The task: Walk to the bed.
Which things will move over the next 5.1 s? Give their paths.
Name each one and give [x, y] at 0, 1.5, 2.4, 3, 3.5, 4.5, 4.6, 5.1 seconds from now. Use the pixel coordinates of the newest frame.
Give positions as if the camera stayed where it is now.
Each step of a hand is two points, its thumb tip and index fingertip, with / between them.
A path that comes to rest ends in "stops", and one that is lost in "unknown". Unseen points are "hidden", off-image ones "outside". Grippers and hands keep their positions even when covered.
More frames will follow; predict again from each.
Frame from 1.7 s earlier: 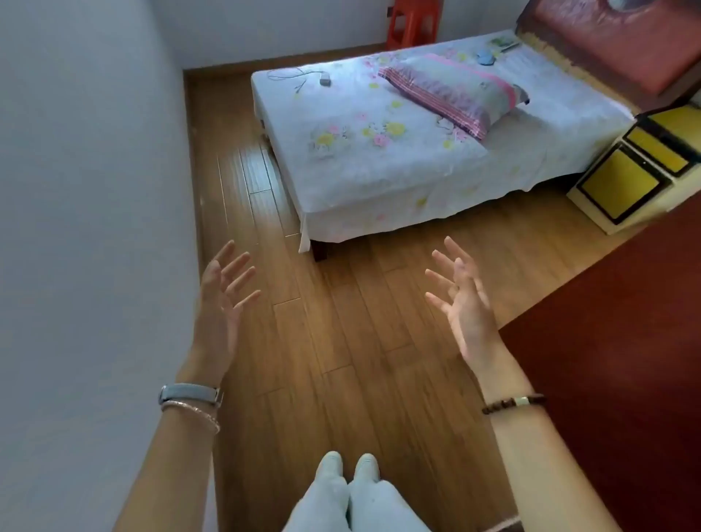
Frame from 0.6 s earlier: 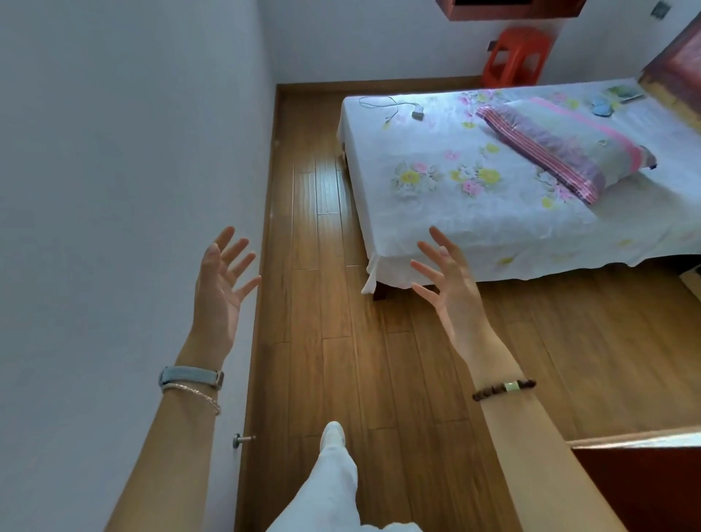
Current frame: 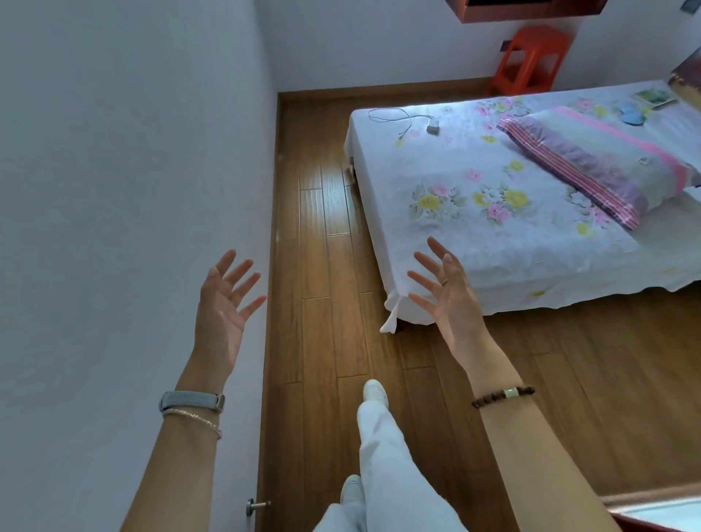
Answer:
left hand: [216, 269]/[237, 248] [230, 33]/[240, 35] outside outside outside outside outside outside
right hand: [444, 253]/[426, 237] [347, 32]/[343, 36] outside outside outside outside outside outside

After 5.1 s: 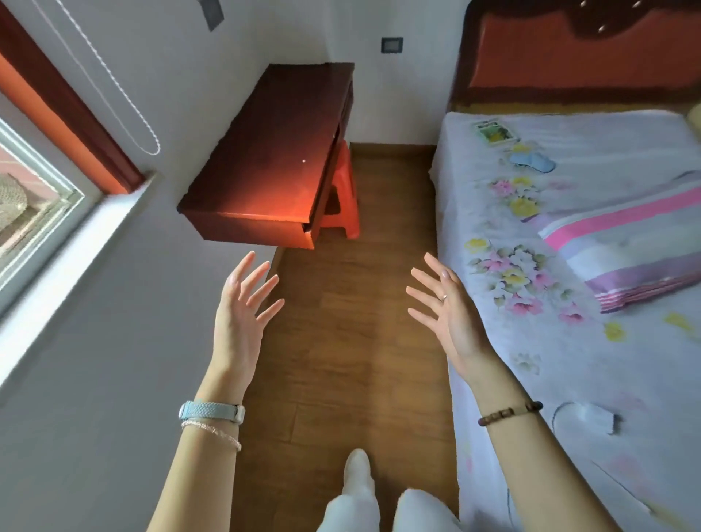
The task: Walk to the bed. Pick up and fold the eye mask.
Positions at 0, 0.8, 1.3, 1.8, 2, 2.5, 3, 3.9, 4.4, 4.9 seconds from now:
left hand: [238, 273]/[254, 252] [373, 134]/[382, 133] [412, 79]/[413, 88] [413, 42]/[419, 48] [426, 26]/[432, 33] [462, 15]/[467, 24] [507, 21]/[517, 20] [548, 39]/[553, 48] [533, 111]/[534, 116] [516, 155]/[516, 158]
right hand: [440, 269]/[423, 253] [529, 175]/[520, 162] [538, 116]/[529, 109] [525, 74]/[520, 70] [523, 64]/[523, 55] [546, 51]/[544, 48] [584, 41]/[581, 37] [578, 71]/[579, 73] [556, 130]/[554, 137] [545, 165]/[545, 172]

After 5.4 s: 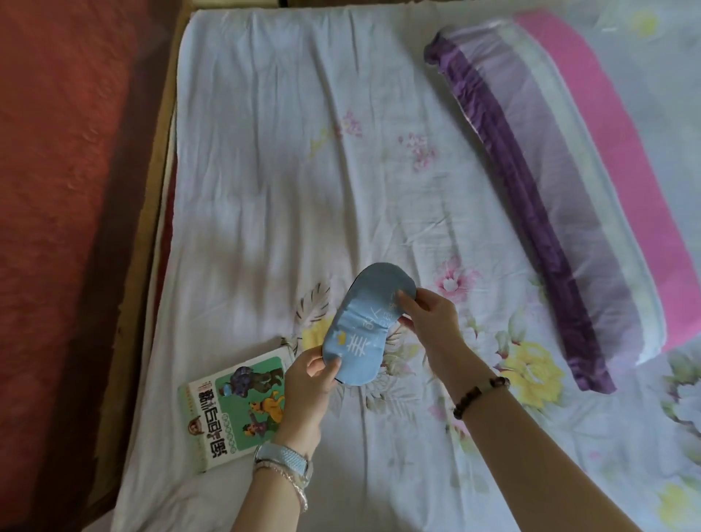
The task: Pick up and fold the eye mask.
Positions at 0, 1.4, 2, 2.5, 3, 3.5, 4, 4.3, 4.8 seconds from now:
light blue eye mask: [368, 321] outside outside hidden hidden hidden hidden hidden hidden
right hand: [397, 296]/[395, 295] outside outside unknown

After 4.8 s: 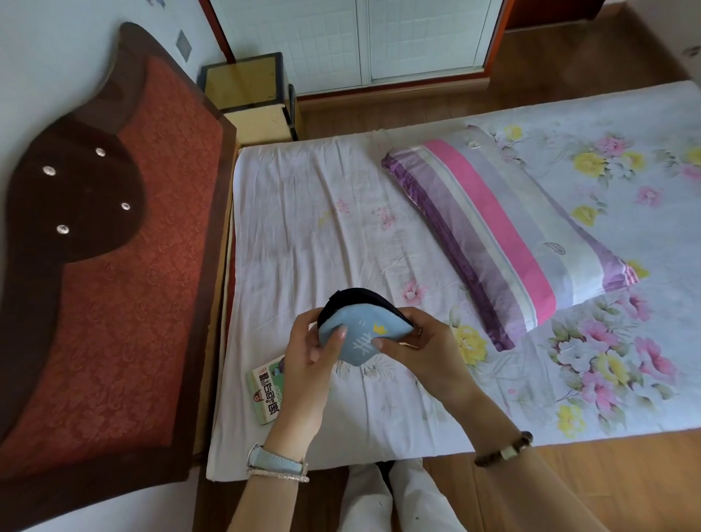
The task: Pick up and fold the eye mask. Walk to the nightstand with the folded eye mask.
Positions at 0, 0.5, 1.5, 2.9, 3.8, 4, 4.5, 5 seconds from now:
light blue eye mask: [364, 327] [426, 333] outside outside outside outside outside outside
left hand: [343, 328]/[335, 312] [399, 341]/[395, 318] outside/[667, 510] outside outside outside outside outside
right hand: [373, 345]/[381, 324] [443, 338]/[443, 314] outside outside unknown

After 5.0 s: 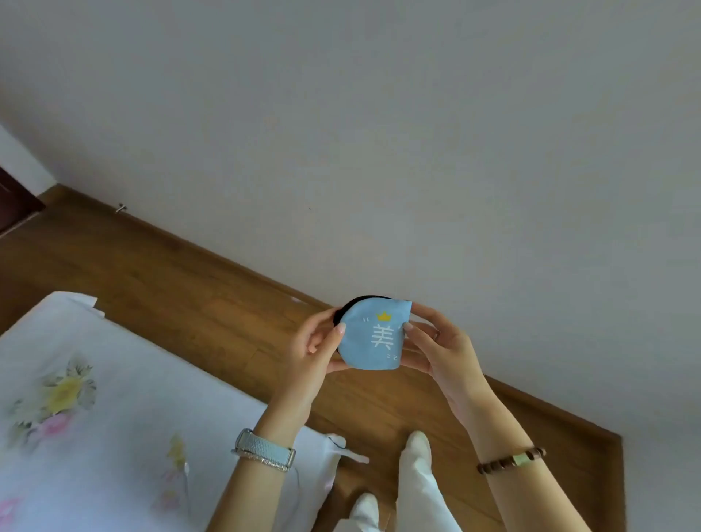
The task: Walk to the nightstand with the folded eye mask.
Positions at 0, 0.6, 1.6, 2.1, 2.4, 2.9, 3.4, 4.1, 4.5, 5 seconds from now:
light blue eye mask: [372, 332] [318, 240] [111, 184] [44, 154] [3, 135] outside outside outside outside outside
left hand: [342, 328]/[341, 310] [298, 247]/[289, 239] [88, 194]/[79, 190] [22, 161]/[13, 163] outside outside outside outside outside outside
right hand: [407, 326]/[402, 309] [337, 222]/[328, 214] [126, 164]/[116, 162] [54, 137]/[47, 137] [14, 120]/[7, 120] outside outside outside outside outside

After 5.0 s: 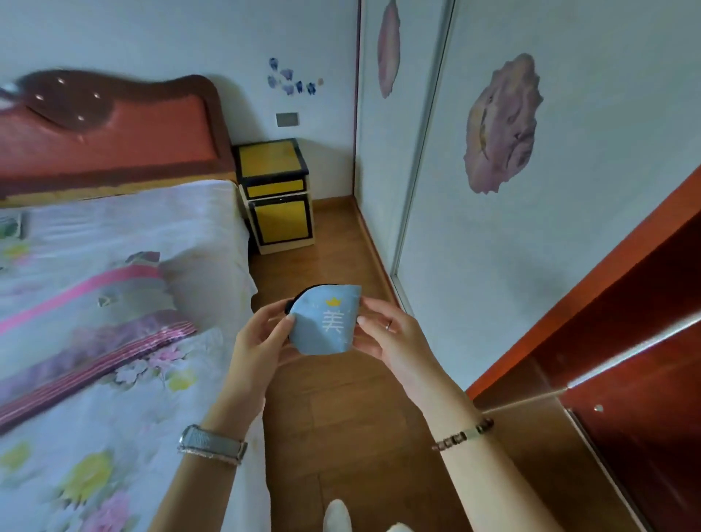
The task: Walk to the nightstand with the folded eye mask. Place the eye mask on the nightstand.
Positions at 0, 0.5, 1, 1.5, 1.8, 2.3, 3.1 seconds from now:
light blue eye mask: [324, 319] [289, 234] [283, 168] [259, 135] [246, 121] [248, 112] [244, 144]
left hand: [289, 318]/[293, 304] [262, 233]/[263, 227] [263, 170]/[259, 170] [241, 135]/[240, 136] [230, 125]/[229, 123] [235, 115]/[235, 115] [237, 149]/[234, 149]
right hand: [359, 320]/[356, 299] [315, 228]/[312, 216] [303, 161]/[298, 153] [275, 129]/[270, 124] [260, 114]/[257, 111] [261, 105]/[259, 106] [250, 138]/[250, 141]

